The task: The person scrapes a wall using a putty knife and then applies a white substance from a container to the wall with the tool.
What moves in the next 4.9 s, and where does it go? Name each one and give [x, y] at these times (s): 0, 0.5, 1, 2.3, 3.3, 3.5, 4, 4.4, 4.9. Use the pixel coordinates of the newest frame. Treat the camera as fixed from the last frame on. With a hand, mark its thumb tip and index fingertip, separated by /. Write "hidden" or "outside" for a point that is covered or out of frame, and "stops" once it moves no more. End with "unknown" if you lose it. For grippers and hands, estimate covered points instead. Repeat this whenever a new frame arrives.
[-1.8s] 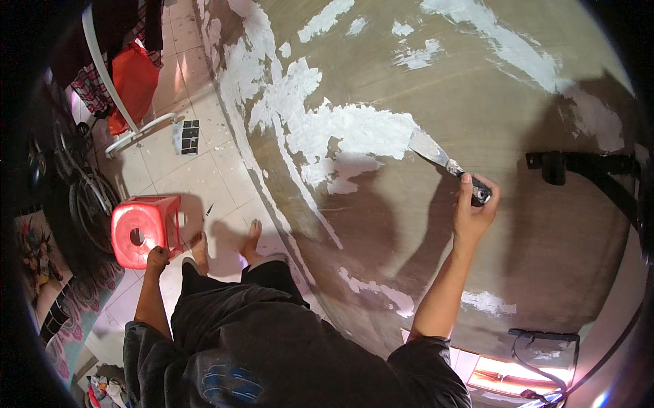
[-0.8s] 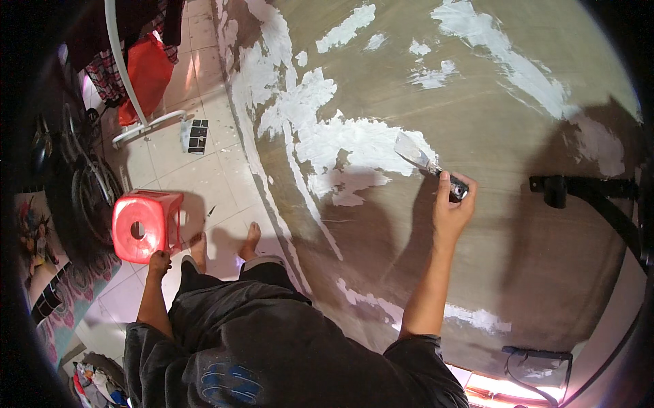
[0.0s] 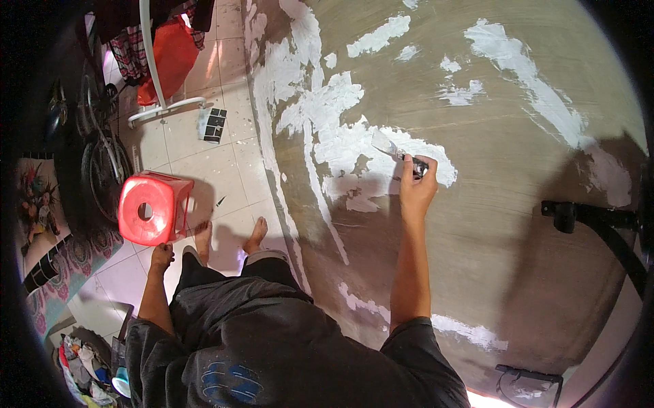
putty knife with black handle: [398, 154] [362, 150] [463, 192] [448, 175] [379, 139] [372, 145] [453, 213] [437, 205] [406, 188]
left hand: [170, 242]/[170, 250] [168, 245]/[168, 253] [174, 240]/[174, 247] [172, 233]/[171, 242] [169, 244]/[169, 252] [169, 240]/[170, 248] [176, 232]/[175, 239] [176, 231]/[175, 238] [171, 242]/[171, 250]
right hand: [410, 158]/[417, 161] [371, 151]/[379, 150] [473, 207]/[478, 210] [457, 188]/[463, 192] [388, 142]/[396, 145] [384, 148]/[390, 149] [464, 227]/[469, 227] [450, 221]/[457, 220] [417, 196]/[423, 197]

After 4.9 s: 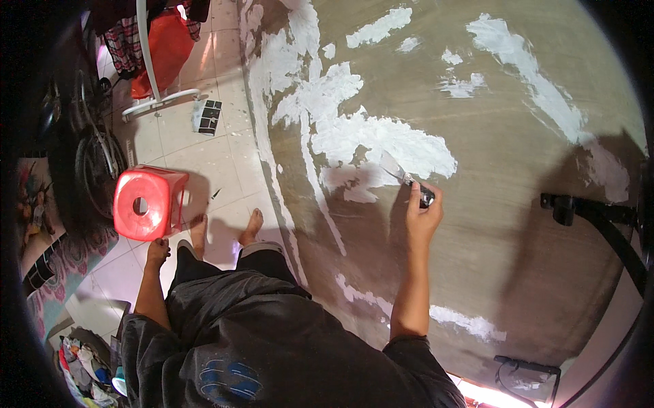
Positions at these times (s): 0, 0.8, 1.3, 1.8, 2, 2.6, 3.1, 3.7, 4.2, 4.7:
putty knife with black handle: [406, 178] [379, 172] [465, 208] [436, 184] [426, 176] [381, 154] [466, 204] [464, 194] [424, 155] [417, 151]
left hand: [167, 237]/[166, 245] [165, 243]/[165, 252] [171, 230]/[171, 237] [170, 232]/[170, 240] [169, 237]/[169, 244] [167, 234]/[167, 243] [170, 227]/[169, 235] [169, 224]/[167, 232] [166, 230]/[165, 236] [165, 235]/[165, 243]
right hand: [417, 186]/[422, 188] [391, 177]/[398, 177] [477, 222]/[480, 226] [449, 197]/[455, 199] [439, 186]/[444, 189] [391, 158]/[396, 160] [477, 224]/[480, 226] [473, 212]/[476, 216] [436, 164]/[442, 167] [429, 158]/[436, 161]

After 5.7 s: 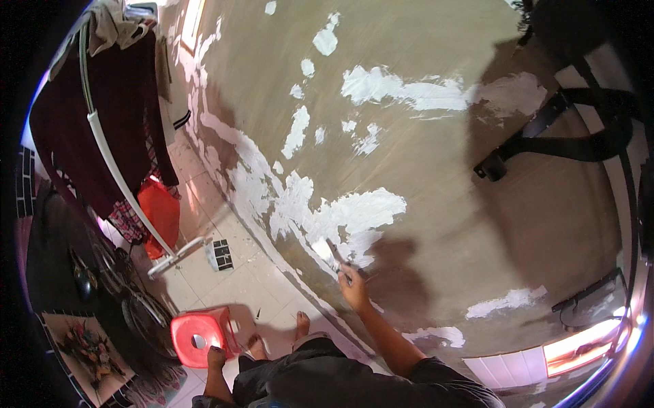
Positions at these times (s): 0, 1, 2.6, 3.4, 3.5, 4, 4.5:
putty knife with black handle: [332, 260] [339, 251] [423, 122] [446, 104] [441, 110] [446, 116] [394, 144]
left hand: [223, 347]/[219, 348] [342, 259]/[339, 257] [415, 150]/[420, 126] [437, 129]/[439, 105] [434, 136]/[437, 112] [437, 139]/[442, 116] [391, 162]/[394, 142]
right hand: [340, 273]/[344, 266] [340, 293]/[345, 278] [371, 311]/[373, 306] [369, 320]/[371, 317] [369, 320]/[372, 317] [366, 324]/[370, 321] [366, 325]/[370, 322]

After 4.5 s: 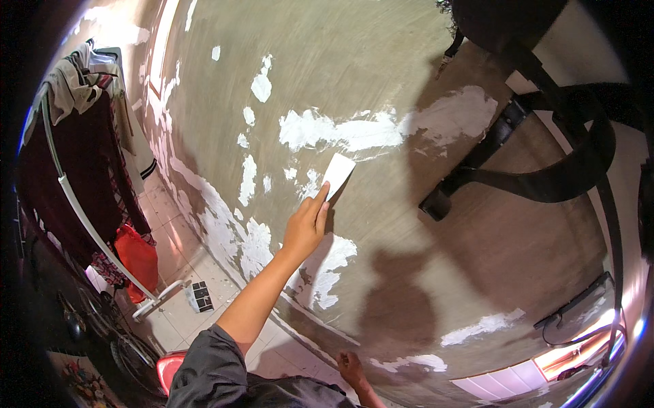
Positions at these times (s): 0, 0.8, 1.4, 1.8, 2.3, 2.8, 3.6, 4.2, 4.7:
putty knife with black handle: [331, 186] [344, 135] [319, 151] [312, 148] [301, 150] [281, 154] [283, 120] [274, 138] [278, 164]
left hand: [329, 205]/[330, 184] [331, 164]/[334, 141] [314, 175]/[315, 154] [302, 176]/[303, 155] [295, 176]/[296, 156] [274, 180]/[277, 162] [273, 139]/[278, 123] [266, 158]/[270, 142] [269, 183]/[274, 166]
right hand: [337, 358]/[341, 354] [334, 358]/[338, 355] [335, 361]/[341, 358] [332, 361]/[337, 358] [331, 363]/[334, 361] [324, 359]/[328, 356] [324, 363]/[328, 361] stops

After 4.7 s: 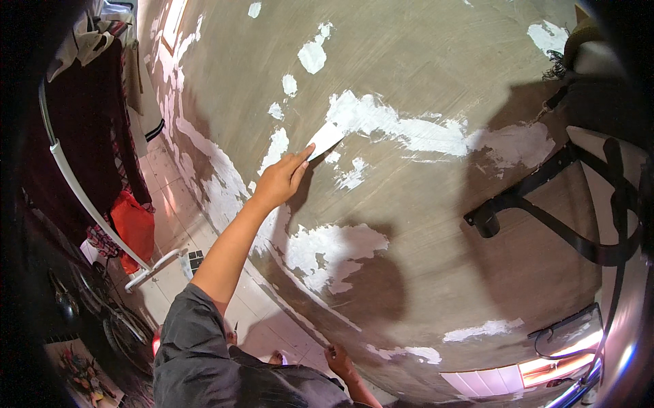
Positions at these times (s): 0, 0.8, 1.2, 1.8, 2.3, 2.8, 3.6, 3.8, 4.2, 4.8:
putty knife with black handle: [319, 144] [336, 128] [350, 127] [408, 191] [472, 163] [466, 191] [515, 151] [486, 187] [528, 157] [347, 204]
left hand: [305, 163]/[313, 145] [319, 151]/[327, 132] [336, 152]/[343, 132] [393, 213]/[401, 191] [456, 190]/[466, 165] [452, 217]/[462, 193] [497, 182]/[506, 155] [472, 214]/[483, 186] [512, 185]/[519, 160] [349, 235]/[340, 212]

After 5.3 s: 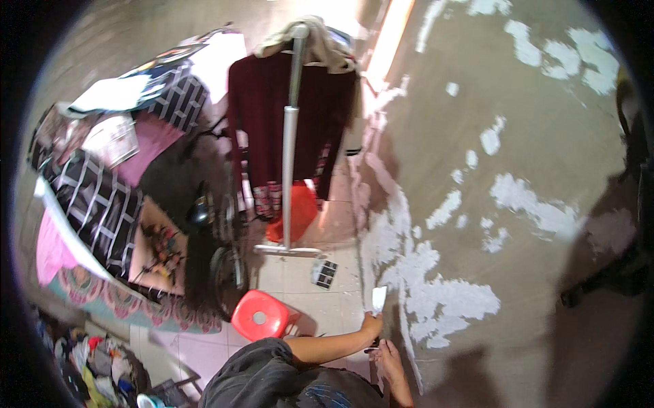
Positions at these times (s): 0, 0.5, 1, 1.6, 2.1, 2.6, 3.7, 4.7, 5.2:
putty knife with black handle: [376, 311] [364, 311] [366, 317] [357, 315] [380, 264] [401, 250] [530, 117] [515, 120] [493, 140]
left hand: [384, 314]/[380, 315] [360, 307]/[361, 314] [291, 321]/[299, 327] [302, 308]/[305, 313] [281, 291]/[281, 294] [265, 286]/[264, 288] [305, 251]/[302, 251] [296, 255]/[291, 257] [296, 253]/[291, 256]
right hand: [386, 344]/[381, 344] [377, 324]/[373, 327] [376, 319]/[374, 322] [382, 312]/[380, 313] [390, 266]/[393, 266] [414, 249]/[414, 250] [544, 103]/[549, 109] [523, 101]/[532, 110] [502, 126]/[510, 133]

